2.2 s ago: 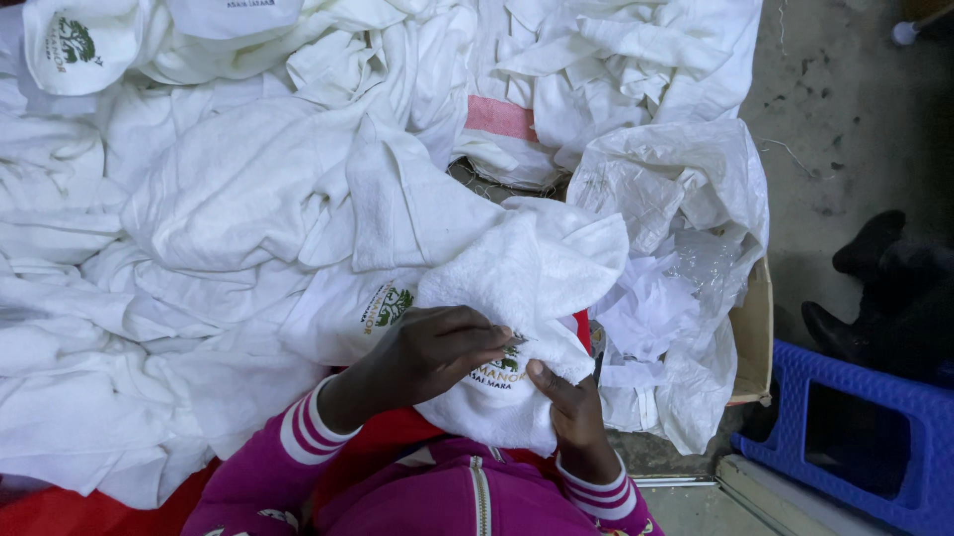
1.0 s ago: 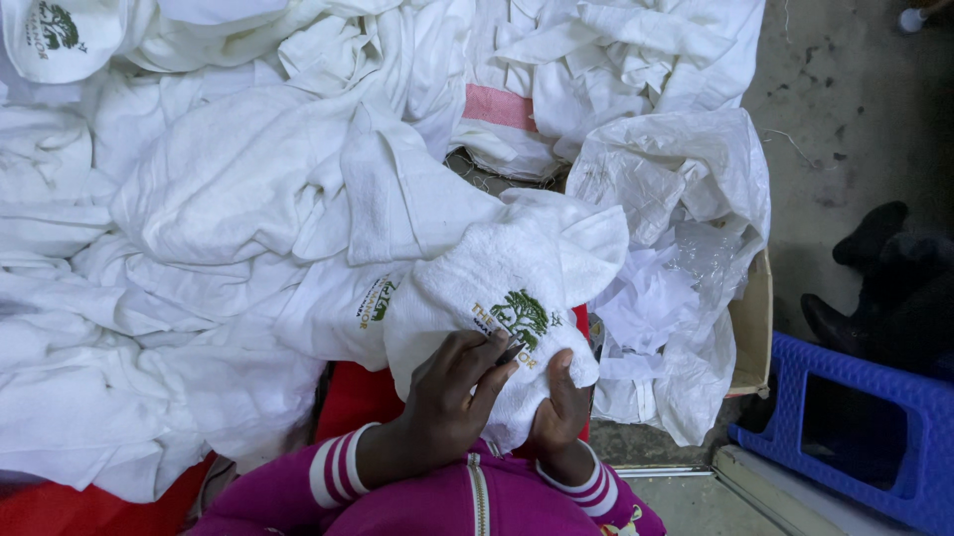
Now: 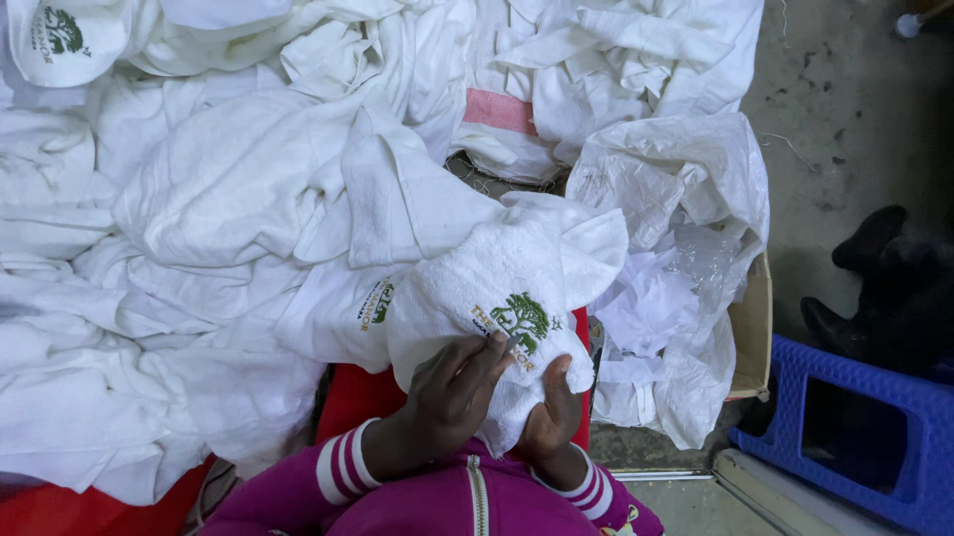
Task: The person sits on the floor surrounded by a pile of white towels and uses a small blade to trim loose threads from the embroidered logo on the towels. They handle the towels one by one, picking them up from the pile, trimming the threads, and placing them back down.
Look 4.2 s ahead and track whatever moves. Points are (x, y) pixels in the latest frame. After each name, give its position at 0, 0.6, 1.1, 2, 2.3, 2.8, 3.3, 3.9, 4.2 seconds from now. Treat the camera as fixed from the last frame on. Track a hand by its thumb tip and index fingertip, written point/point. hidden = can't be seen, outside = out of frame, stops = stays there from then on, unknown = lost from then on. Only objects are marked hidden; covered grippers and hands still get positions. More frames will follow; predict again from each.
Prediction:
left hand: (506, 363)/(501, 345) (505, 378)/(497, 354) (506, 380)/(497, 353) (506, 383)/(502, 357) (505, 381)/(500, 357) (508, 374)/(508, 356) stops
right hand: (553, 382)/(545, 350) (594, 358)/(539, 312) (594, 358)/(532, 317) (596, 358)/(550, 312) (591, 359)/(541, 316) (539, 355)/(546, 323) (535, 359)/(553, 324) (532, 381)/(539, 363) (533, 380)/(544, 362)

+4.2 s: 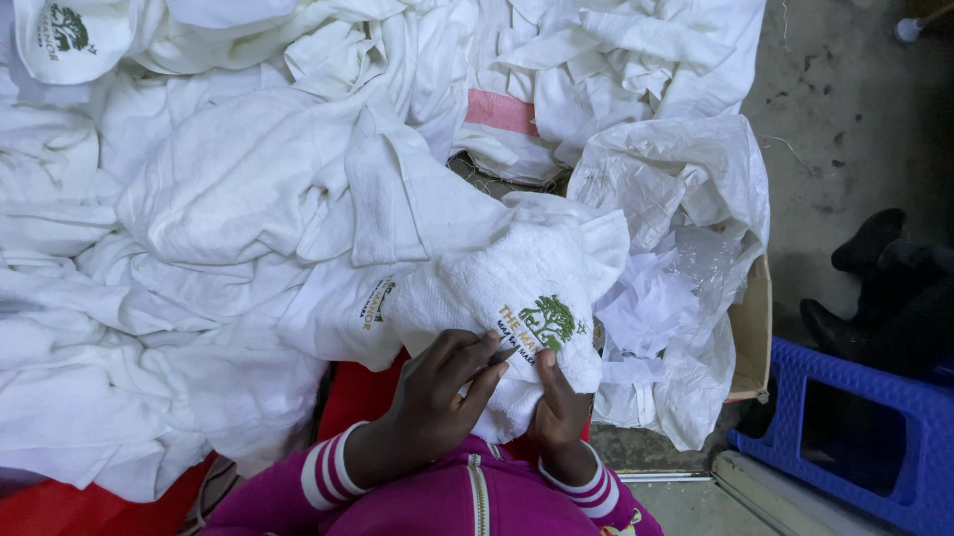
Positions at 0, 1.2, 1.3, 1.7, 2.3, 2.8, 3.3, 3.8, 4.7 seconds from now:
right hand: (535, 379)/(546, 361) (541, 384)/(540, 366) (532, 386)/(537, 367) (533, 370)/(533, 345) (541, 372)/(539, 336) (538, 367)/(517, 340) (538, 366)/(518, 337) (534, 376)/(517, 350) (532, 371)/(525, 331)

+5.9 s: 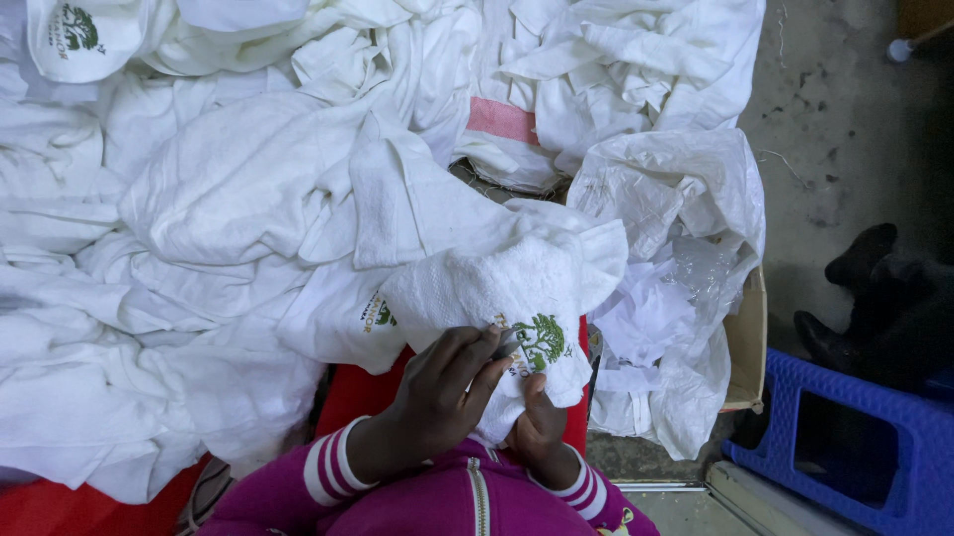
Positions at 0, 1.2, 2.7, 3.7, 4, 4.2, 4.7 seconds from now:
small metal thread snips: (504, 350) (506, 342) (481, 328) (525, 425) (366, 266) (346, 280) (90, 273)
white towel with tree logo: (511, 311) (511, 313) (518, 314) (549, 353) (527, 340) (511, 346) (519, 196)
white towel with tree logo: (376, 268) (376, 268) (376, 268) (376, 268) (376, 268) (383, 273) (288, 259)
left hand: (506, 364)/(501, 340) (505, 366)/(504, 343) (486, 349)/(474, 328) (514, 442)/(538, 442) (373, 275)/(381, 268) (367, 287)/(350, 272) (172, 265)/(156, 295)
right hand: (581, 431)/(580, 404) (585, 440)/(592, 416) (536, 400)/(544, 382) (603, 422)/(595, 388) (580, 381)/(605, 401) (531, 355)/(552, 305) (437, 366)/(420, 344)

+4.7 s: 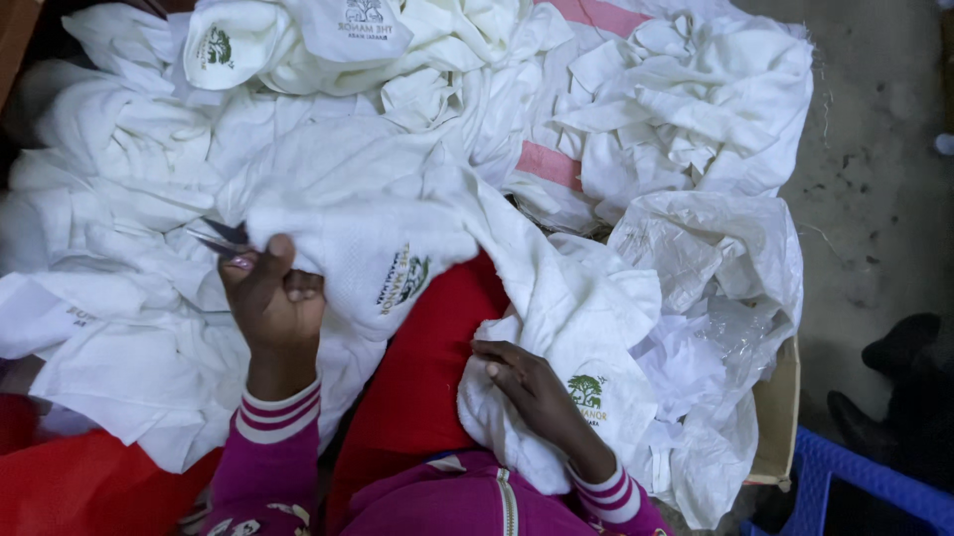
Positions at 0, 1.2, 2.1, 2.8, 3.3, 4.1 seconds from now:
small metal thread snips: (225, 240) (553, 370) (566, 369) (576, 352) (579, 354) (585, 351)
white towel with tree logo: (380, 253) (556, 330) (560, 318) (563, 322) (557, 325) (570, 318)
left hand: (288, 243)/(268, 268) (556, 399)/(556, 338) (566, 387)/(573, 369) (570, 368)/(587, 349) (572, 369)/(587, 352) (578, 364)/(592, 344)
right hand: (491, 373)/(473, 352) (548, 417)/(556, 389) (610, 355)/(611, 339) (619, 360)/(627, 344) (620, 368)/(627, 351) (616, 369)/(643, 350)

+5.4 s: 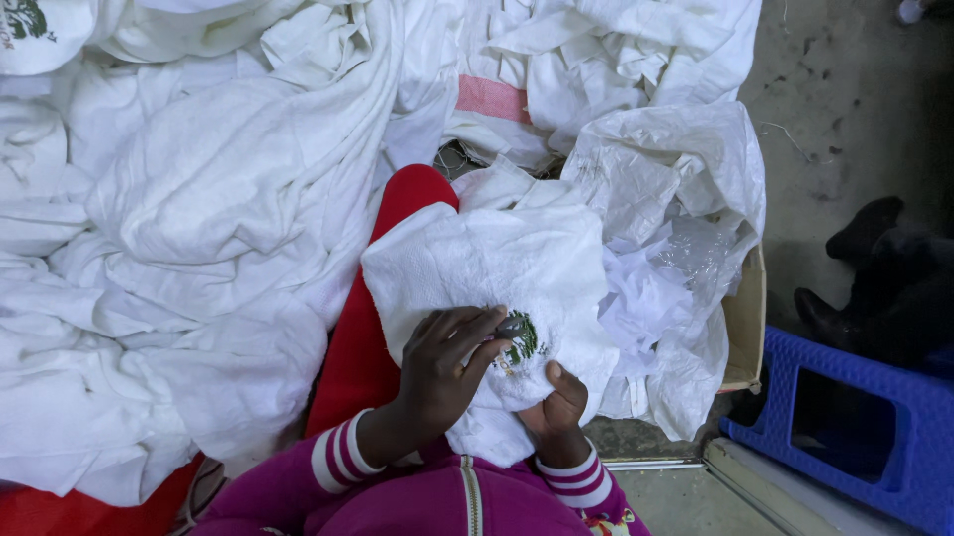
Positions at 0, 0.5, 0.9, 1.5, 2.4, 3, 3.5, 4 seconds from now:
small metal thread snips: (505, 332) (497, 330) (506, 337) (500, 332) (522, 373) (521, 375) (525, 377) (519, 367)
left hand: (507, 347)/(504, 319) (504, 350)/(495, 325) (507, 357)/(507, 342) (504, 353)/(496, 329) (522, 391)/(520, 364) (522, 393)/(521, 369) (525, 397)/(519, 371) (518, 386)/(513, 366)
right hand: (552, 373)/(515, 333) (540, 375)/(502, 352) (529, 383)/(497, 358) (533, 385)/(495, 348) (553, 366)/(527, 348) (549, 377)/(578, 326) (536, 377)/(560, 338) (535, 379)/(569, 334)

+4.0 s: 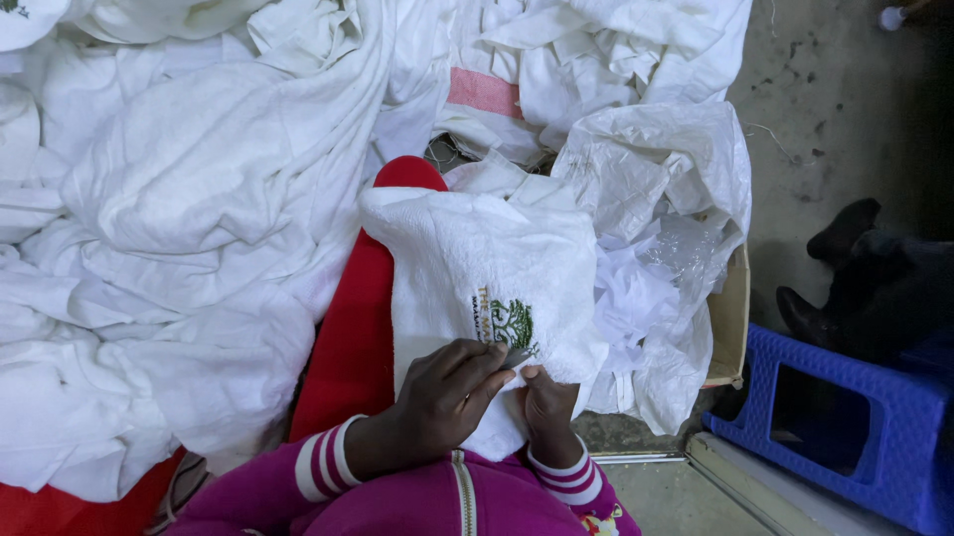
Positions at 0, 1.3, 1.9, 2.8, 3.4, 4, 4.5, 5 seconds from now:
small metal thread snips: (513, 360) (486, 341) (486, 343) (487, 342) (487, 330) (484, 333) (489, 353) (489, 353)
left hand: (511, 380)/(507, 360) (484, 365)/(478, 346) (490, 366)/(477, 344) (490, 362)/(490, 333) (487, 351)/(485, 332) (486, 349)/(483, 335) (491, 369)/(486, 350) (491, 373)/(483, 347)
right hand: (527, 373)/(561, 329) (549, 366)/(518, 328) (543, 369)/(520, 327) (555, 378)/(521, 328) (534, 377)/(503, 333) (536, 383)/(509, 332) (551, 360)/(524, 320) (538, 365)/(522, 324)

